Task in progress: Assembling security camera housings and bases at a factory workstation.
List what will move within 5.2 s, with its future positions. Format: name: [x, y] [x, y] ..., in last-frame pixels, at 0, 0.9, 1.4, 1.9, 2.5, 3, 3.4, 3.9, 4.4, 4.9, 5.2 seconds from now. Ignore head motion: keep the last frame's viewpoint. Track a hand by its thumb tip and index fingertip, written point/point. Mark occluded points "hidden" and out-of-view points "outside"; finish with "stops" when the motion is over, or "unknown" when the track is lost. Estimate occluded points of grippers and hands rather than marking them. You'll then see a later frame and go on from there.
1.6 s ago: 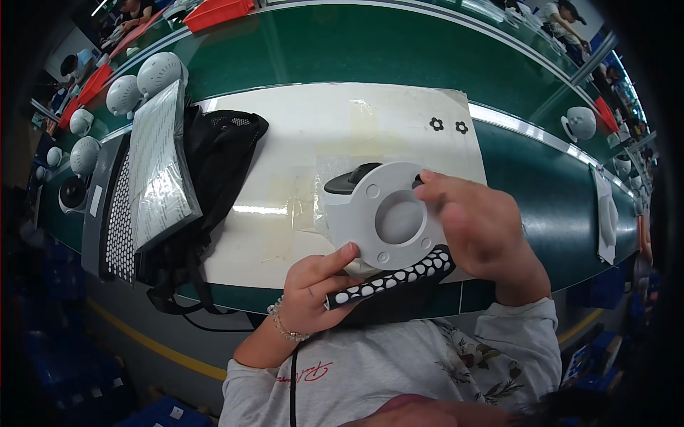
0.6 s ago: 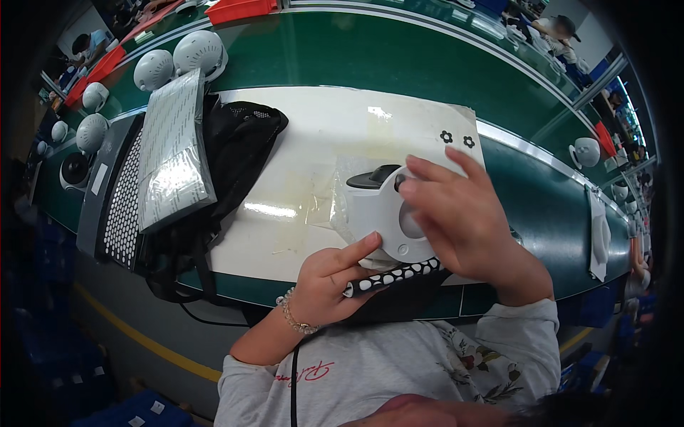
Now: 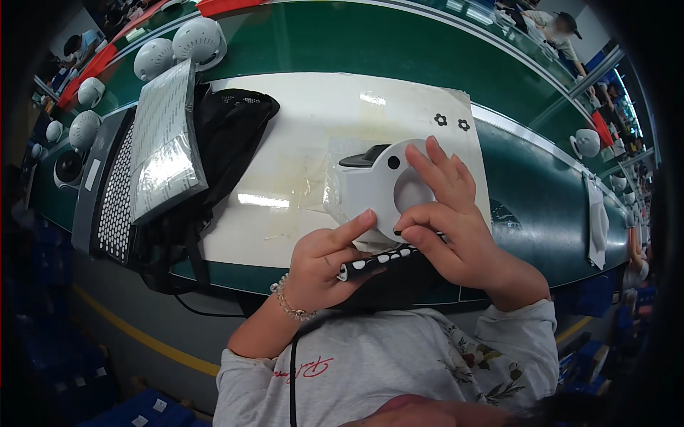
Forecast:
white round camera housing with base: [385, 192] [402, 189] [405, 188] [465, 51] [551, 87] stops
white round camera housing with base: [199, 43] [199, 43] [199, 43] [199, 43] [199, 43] [304, 10] [395, 114] [398, 176] stops
black sheet of adhesive foot pads: [393, 278] [396, 269] [401, 268] [369, 261] [357, 266] [349, 265] [357, 276] [366, 270] [366, 268] [373, 274] [372, 270]
left hand: [371, 267]/[362, 257] [372, 268]/[365, 254] [371, 268]/[360, 257] [339, 263]/[325, 255] [327, 275]/[318, 267] [323, 271]/[310, 263] [327, 283]/[316, 276] [342, 278]/[324, 267] [338, 267]/[316, 263] [347, 267]/[329, 267] [358, 273]/[347, 262]
right hand: [409, 234]/[410, 229] [442, 225]/[442, 218] [446, 213]/[438, 178] [465, 83]/[466, 73] [342, 65]/[338, 65] [314, 52]/[320, 34] [447, 75]/[436, 83] [435, 240]/[465, 187] [420, 249]/[437, 244] [414, 255]/[443, 256] [425, 256]/[441, 248]

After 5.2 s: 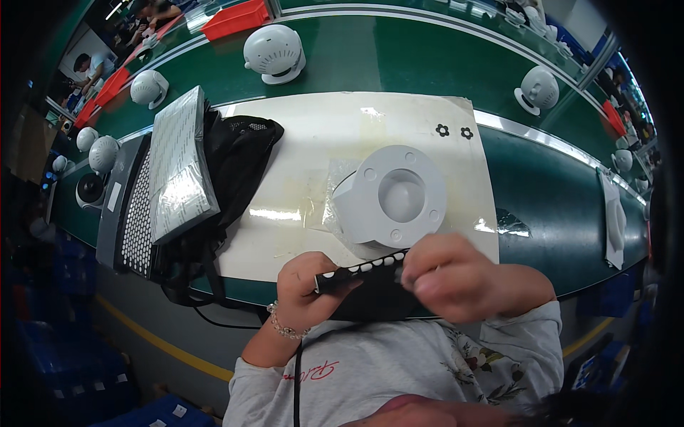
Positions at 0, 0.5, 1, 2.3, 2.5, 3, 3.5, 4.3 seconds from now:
white round camera housing with base: [389, 197] [388, 201] [388, 206] [374, 211] [375, 211] [381, 208] [386, 209] [393, 206]
black sheet of adhesive foot pads: [370, 286] [398, 281] [401, 282] [395, 289] [393, 290] [375, 300] [401, 282] [397, 283]
left hand: [357, 288]/[345, 278] [360, 288]/[363, 272] [360, 290]/[365, 275] [365, 288]/[367, 273] [370, 285]/[365, 272] [366, 284]/[362, 272] [360, 287]/[365, 271] [365, 284]/[361, 273]
right hand: [414, 274]/[415, 271] [425, 162]/[426, 87] [430, 197]/[412, 155] [412, 248]/[412, 243] [413, 259]/[414, 243] [386, 283]/[380, 266] [445, 227]/[446, 222] [439, 235]/[441, 228]

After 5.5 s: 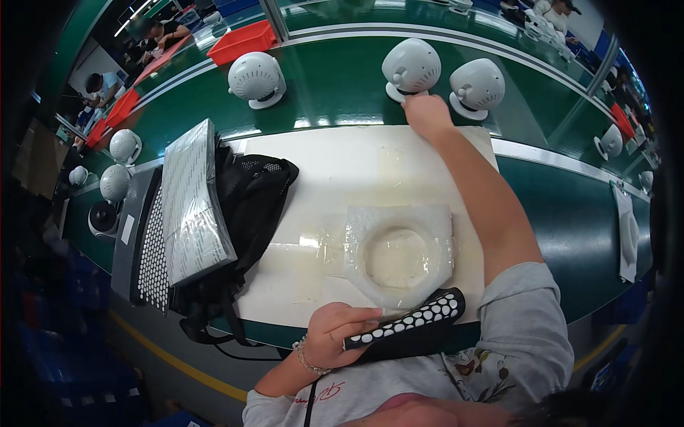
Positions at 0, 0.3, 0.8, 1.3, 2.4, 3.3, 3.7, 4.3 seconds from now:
white round camera housing with base: [411, 69] [566, 121] stops
white round camera housing with base: [477, 86] [497, 86] [473, 164] [408, 271] [408, 271] [409, 264] [407, 263] [412, 256]
black sheet of adhesive foot pads: [408, 327] [408, 327] [410, 326] [397, 334] [399, 337] [416, 329] [426, 330] [418, 332]
left hand: [373, 335]/[374, 323] [375, 333]/[373, 325] [378, 332]/[383, 313] [362, 339]/[353, 334] [377, 337]/[361, 334] [374, 333]/[379, 324] [386, 335]/[392, 324] [385, 334]/[389, 322]
right hand: [409, 108]/[415, 110] [471, 105]/[482, 99] [519, 136]/[513, 116] [465, 308]/[481, 265] [437, 326]/[455, 324] [452, 253]/[462, 213] [426, 261]/[429, 207] [441, 297]/[443, 289]

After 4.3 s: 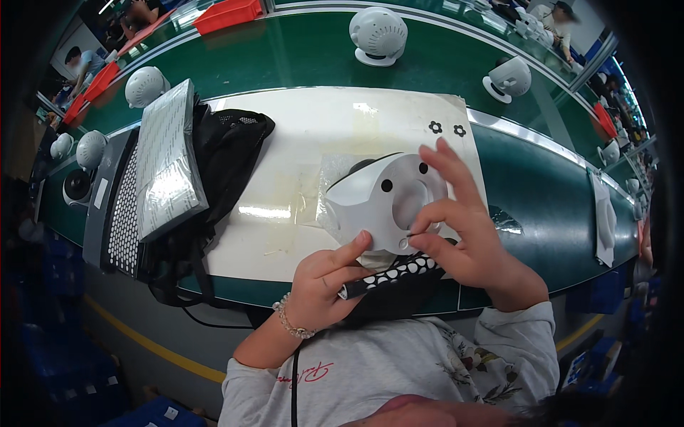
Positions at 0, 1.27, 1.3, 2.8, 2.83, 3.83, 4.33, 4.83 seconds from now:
white round camera housing with base: [387, 204] [395, 202] [396, 202] [476, 57] stops
white round camera housing with base: [378, 35] [378, 35] [378, 35] [466, 53] [468, 50] [391, 202] stops
black sheet of adhesive foot pads: [395, 284] [401, 278] [401, 278] [383, 281] [382, 281] [365, 288] [371, 286] [372, 295]
left hand: [361, 288]/[366, 272] [366, 284]/[363, 271] [367, 284]/[363, 271] [340, 296]/[347, 277] [342, 294]/[347, 278] [335, 294]/[320, 282] [339, 286]/[314, 281] [353, 284]/[334, 283]
right hand: [419, 237]/[421, 228] [442, 230]/[442, 220] [443, 235]/[443, 219] [446, 76]/[457, 69] [453, 77]/[462, 72] [430, 260]/[437, 210] [426, 273]/[427, 266] [408, 288]/[407, 289]

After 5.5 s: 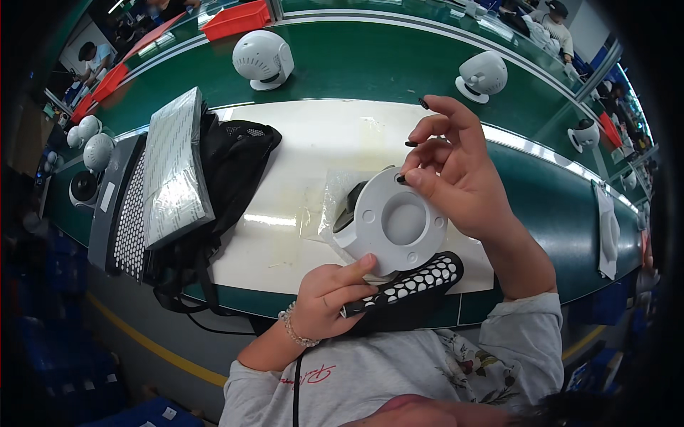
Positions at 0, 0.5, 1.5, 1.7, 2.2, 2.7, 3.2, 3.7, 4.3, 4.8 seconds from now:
white round camera housing with base: [391, 220] [378, 218] [383, 223] [384, 224] [392, 222] [392, 219] [396, 218] [395, 218] [506, 89] [571, 135]
white round camera housing with base: [263, 59] [263, 59] [263, 59] [263, 59] [263, 59] [263, 59] [263, 59] [263, 59] [263, 59] [435, 57]
right hand: [417, 177]/[423, 100] [417, 204]/[400, 171] [424, 249]/[419, 220] [423, 258]/[422, 251] [416, 295]/[422, 253] [440, 243]/[443, 239] [447, 224]/[443, 217] [444, 219]/[436, 201] [495, 116]/[495, 112] [398, 96]/[408, 77]

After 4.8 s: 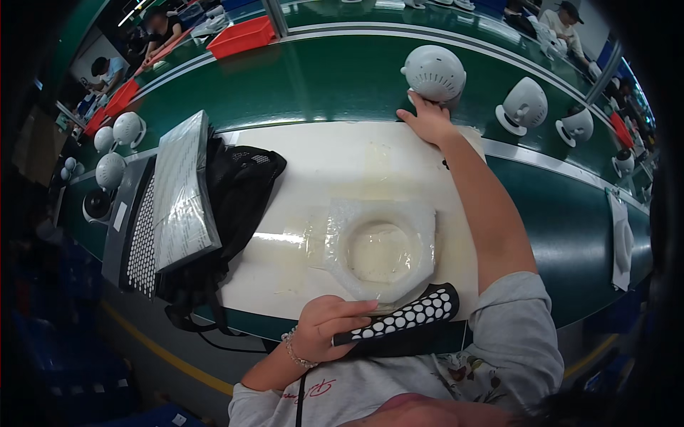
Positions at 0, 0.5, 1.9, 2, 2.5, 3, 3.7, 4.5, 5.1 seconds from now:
white round camera housing with base: [434, 75] [391, 117] [386, 255] [386, 255] [386, 255] [384, 259] [390, 251] [370, 260] [373, 258]
black sheet of adhesive foot pads: [400, 322] [395, 320] [372, 327] [373, 329] [385, 335] [400, 326] [402, 324] [399, 326] [395, 336]
left hand: [355, 334]/[364, 322] [367, 329]/[365, 314] [347, 327]/[326, 315] [349, 327]/[328, 315] [360, 329]/[355, 323] [367, 323]/[365, 317] [364, 325]/[363, 318] [363, 331]/[364, 319] [367, 328]/[368, 320]
right hand: [402, 113]/[412, 92] [457, 88]/[449, 88] [419, 320]/[422, 325] [413, 326]/[418, 332] [403, 330]/[407, 302] [431, 215]/[446, 144] [419, 232]/[389, 163] [395, 239]/[360, 201] [400, 294]/[404, 286]

